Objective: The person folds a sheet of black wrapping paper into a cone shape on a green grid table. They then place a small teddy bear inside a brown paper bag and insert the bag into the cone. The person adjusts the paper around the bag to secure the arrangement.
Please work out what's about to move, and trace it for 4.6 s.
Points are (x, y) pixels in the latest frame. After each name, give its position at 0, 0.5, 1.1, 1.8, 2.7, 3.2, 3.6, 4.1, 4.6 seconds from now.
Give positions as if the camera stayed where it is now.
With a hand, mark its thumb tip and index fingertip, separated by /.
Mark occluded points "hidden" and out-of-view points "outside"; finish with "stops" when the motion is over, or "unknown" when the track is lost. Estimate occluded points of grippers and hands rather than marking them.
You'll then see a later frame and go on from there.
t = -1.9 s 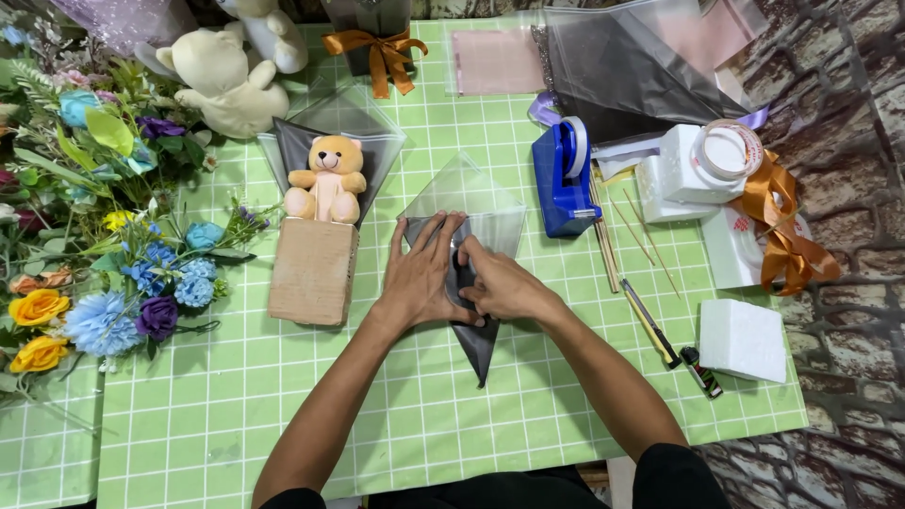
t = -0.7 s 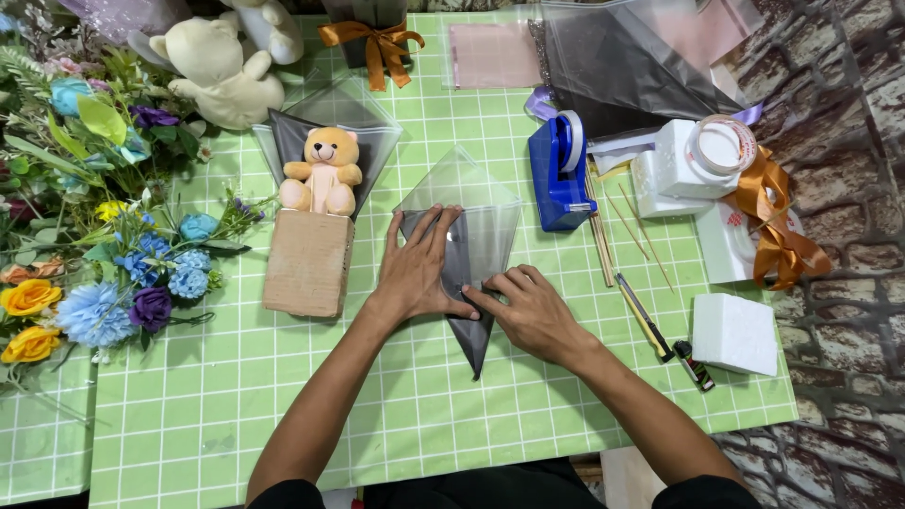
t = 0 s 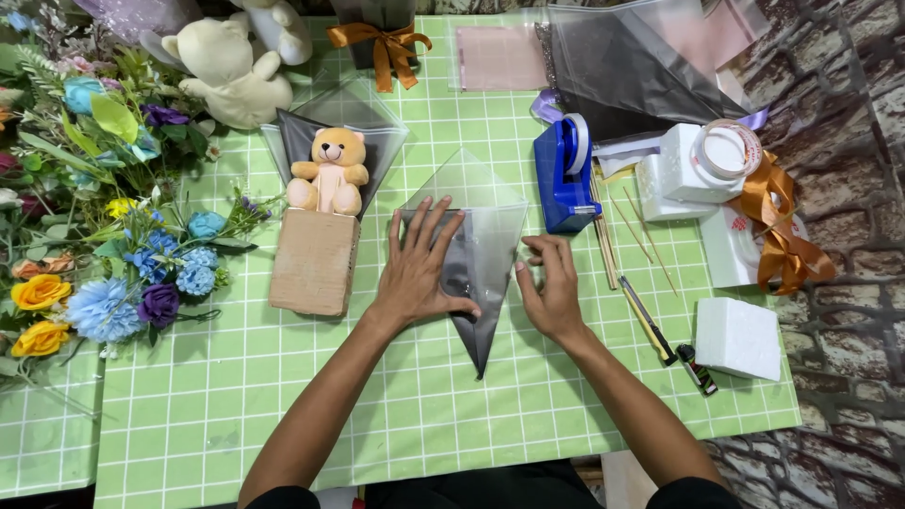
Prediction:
black and translucent wrapping paper cone: (468, 252) (456, 255) (464, 243) (505, 225) (504, 207) (567, 146) (566, 80) (559, 83) (551, 88)
teddy bear on brown box with paper backing: (322, 211) (322, 211) (327, 215) (379, 254) (407, 265) (411, 254) (460, 227) stops
left hand: (487, 318)/(465, 213) (455, 272)/(427, 222) (335, 217)/(268, 185) (397, 271)/(290, 220) (409, 285)/(332, 220) (419, 286)/(325, 187) (468, 253)/(381, 159) (472, 253)/(435, 182) (467, 250)/(433, 184)
right hand: (520, 263)/(520, 239) (481, 286)/(499, 281) (478, 272)/(490, 240) (503, 260)/(515, 229) (511, 250)/(506, 230) (539, 206)/(543, 180) (533, 168)/(497, 160) (517, 183)/(490, 182) (530, 169)/(515, 140)

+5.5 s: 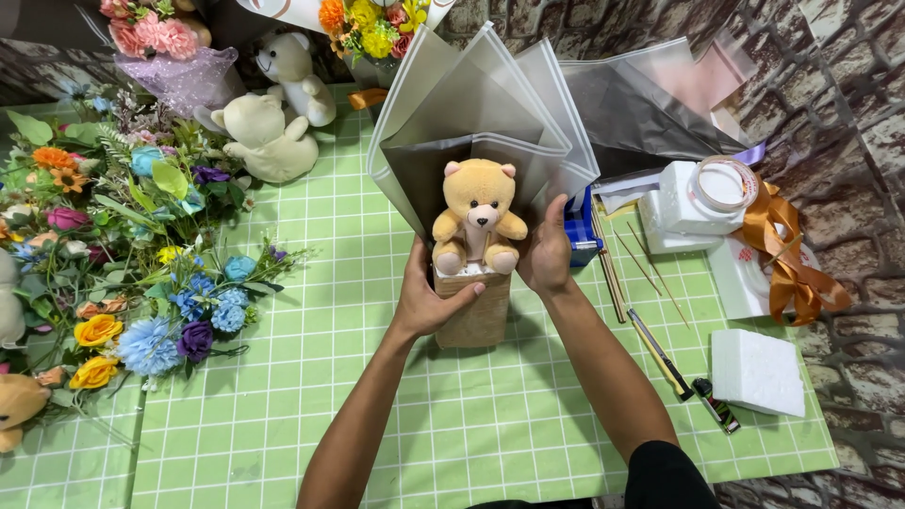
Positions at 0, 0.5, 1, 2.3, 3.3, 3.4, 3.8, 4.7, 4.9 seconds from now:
black and translucent wrapping paper cone: (549, 144) (521, 125) (521, 128) (515, 131) (518, 130) (519, 130) (522, 130) stops
teddy bear on brown box with paper backing: (475, 263) (462, 253) (460, 254) (457, 252) (460, 252) (460, 252) (456, 250) (465, 252) (465, 254)
left hand: (481, 289)/(448, 224) (470, 278)/(431, 217) (469, 283)/(430, 210) (464, 278)/(426, 216) (466, 280)/(430, 223) (466, 280)/(430, 223) (464, 277)/(428, 220) (470, 279)/(435, 222) (472, 280)/(436, 221)
right hand: (566, 196)/(503, 167) (525, 214)/(499, 185) (519, 225)/(503, 206) (501, 218)/(485, 205) (503, 220)/(490, 211) (504, 220)/(489, 211) (505, 221)/(489, 211) (506, 228)/(504, 191) (505, 224)/(505, 183)

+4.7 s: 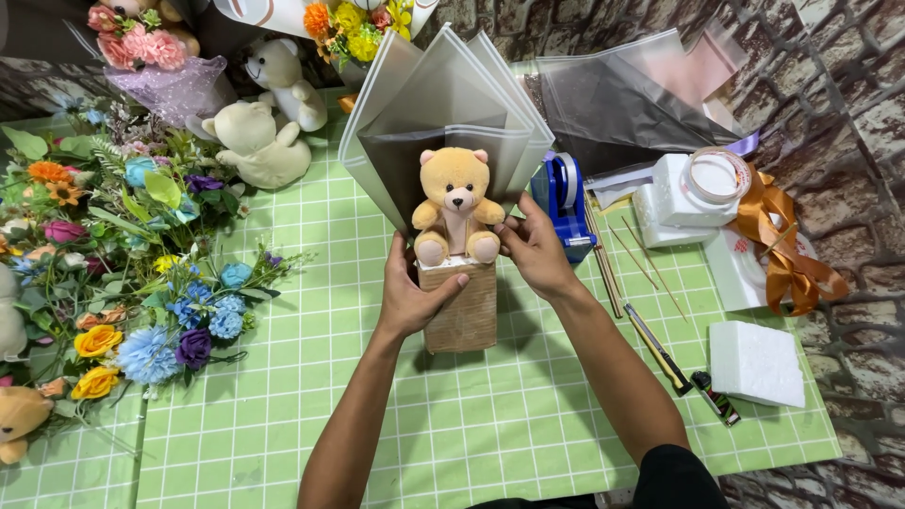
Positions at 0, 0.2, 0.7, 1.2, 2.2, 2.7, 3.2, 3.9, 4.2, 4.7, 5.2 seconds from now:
black and translucent wrapping paper cone: (515, 130) (516, 130) (533, 137) (536, 137) (526, 133) (529, 132) (529, 133) (530, 135) (532, 134) stops
right hand: (498, 227)/(495, 191) (497, 224)/(495, 182) (529, 201)/(540, 159) (535, 202)/(549, 161) (555, 196)/(510, 173) (545, 194)/(508, 167) (543, 193)/(501, 173) (539, 199)/(496, 179) (537, 195)/(514, 170) (540, 192)/(533, 157) (546, 193)/(537, 163)

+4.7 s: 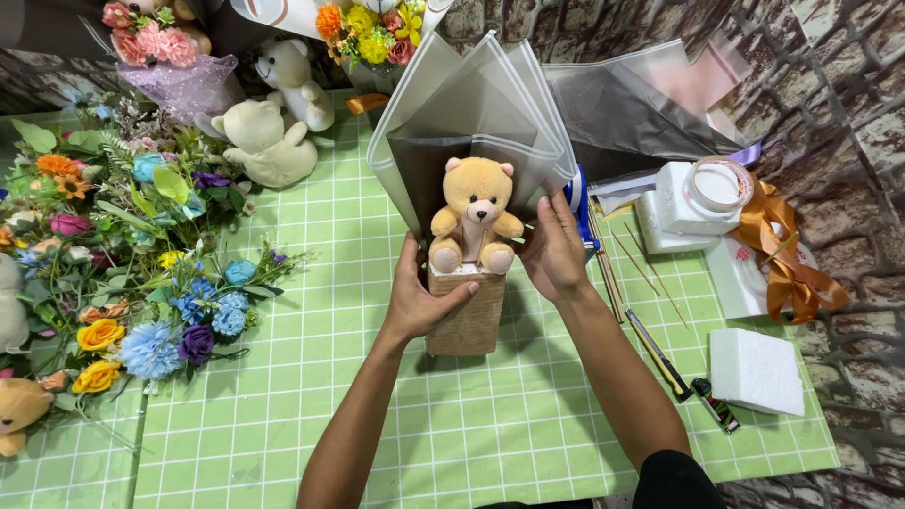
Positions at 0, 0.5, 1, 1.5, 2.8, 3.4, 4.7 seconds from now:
black and translucent wrapping paper cone: (539, 139) (544, 141) (541, 142) (517, 131) (442, 126) (414, 125) (367, 161)
teddy bear on brown box with paper backing: (471, 262) (472, 263) (473, 263) (460, 256) (422, 248) (422, 250) (459, 300)
left hand: (475, 286)/(439, 236) (477, 288)/(444, 233) (477, 288)/(444, 237) (468, 281)/(431, 222) (434, 277)/(393, 216) (438, 269)/(397, 222) (382, 227)/(416, 205)
right hand: (545, 196)/(538, 162) (550, 197)/(542, 168) (547, 201)/(536, 173) (533, 212)/(511, 185) (468, 301)/(460, 207) (445, 302)/(456, 213) (475, 279)/(469, 258)

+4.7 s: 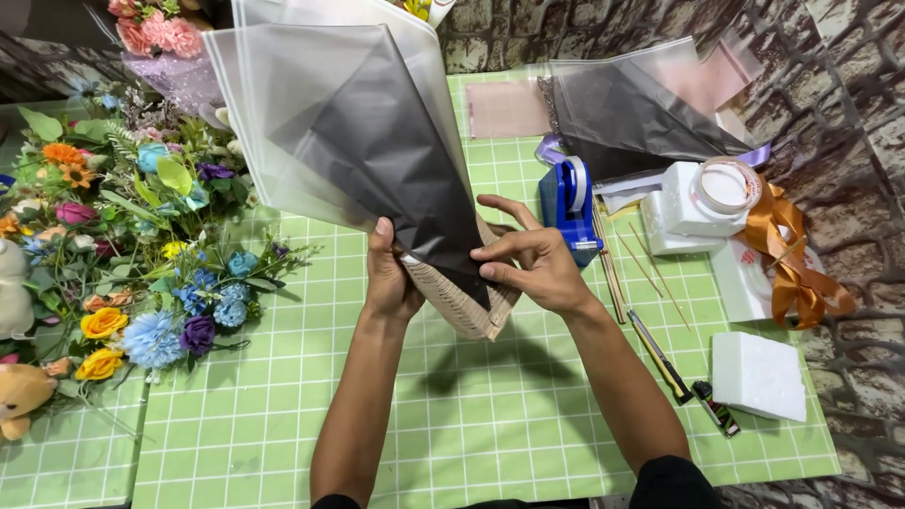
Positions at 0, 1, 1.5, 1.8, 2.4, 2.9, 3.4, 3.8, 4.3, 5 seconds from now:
black and translucent wrapping paper cone: (371, 153) (384, 142) (375, 145) (354, 145) (371, 148) (376, 147) (418, 154) (414, 155) (405, 156) (412, 152)
teddy bear on brown box with paper backing: (460, 294) (470, 289) (470, 289) (466, 269) (473, 269) (479, 276) (472, 304) (471, 309) (487, 299) (487, 310)
left hand: (384, 219)/(419, 198) (442, 224)/(437, 218) (437, 221)/(424, 207) (418, 223)/(406, 206) (429, 228)/(413, 206) (434, 232)/(413, 206) (453, 246)/(424, 210) (446, 248)/(423, 214) (443, 248)/(435, 213) (458, 255)/(436, 209)
right hand: (476, 273)/(471, 252) (468, 272)/(463, 249) (478, 279)/(463, 232) (601, 192)/(605, 178) (593, 244)/(589, 256) (604, 272)/(619, 285) (487, 266)/(476, 224) (475, 255)/(504, 216) (497, 269)/(500, 212) (467, 261)/(508, 214)

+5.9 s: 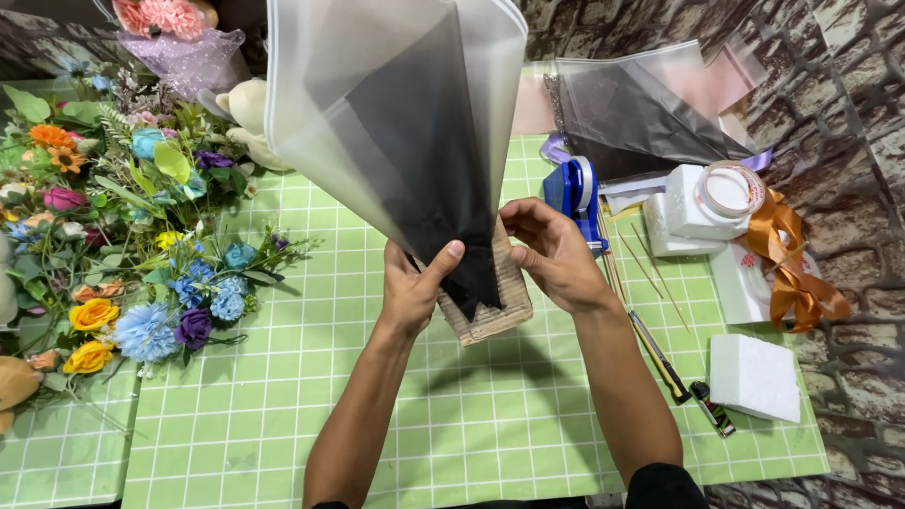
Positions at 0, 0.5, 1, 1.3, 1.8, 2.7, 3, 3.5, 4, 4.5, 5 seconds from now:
black and translucent wrapping paper cone: (403, 144) (388, 157) (373, 165) (372, 165) (371, 167) (350, 179) (353, 180) (338, 174) (366, 160) (398, 155) (395, 157)
teddy bear on brown box with paper backing: (505, 290) (501, 296) (507, 263) (513, 256) (517, 251) (504, 215) (505, 214) (497, 218) (504, 233) (510, 271) (508, 235)
left hand: (459, 247)/(442, 212) (458, 236)/(437, 199) (454, 227)/(433, 204) (461, 224)/(427, 204) (463, 224)/(428, 205) (461, 231)/(424, 211) (463, 233)/(431, 213) (454, 224)/(417, 207) (461, 220)/(429, 199) (477, 228)/(442, 198) (473, 225)/(439, 199)
right hand: (503, 249)/(503, 211) (485, 268)/(494, 216) (593, 200)/(603, 183) (606, 215)/(598, 227) (611, 214)/(601, 228) (497, 239)/(491, 254) (478, 234)/(477, 262) (463, 250)/(476, 284) (474, 251)/(507, 195) (491, 230)/(529, 187) (475, 275)/(513, 197)

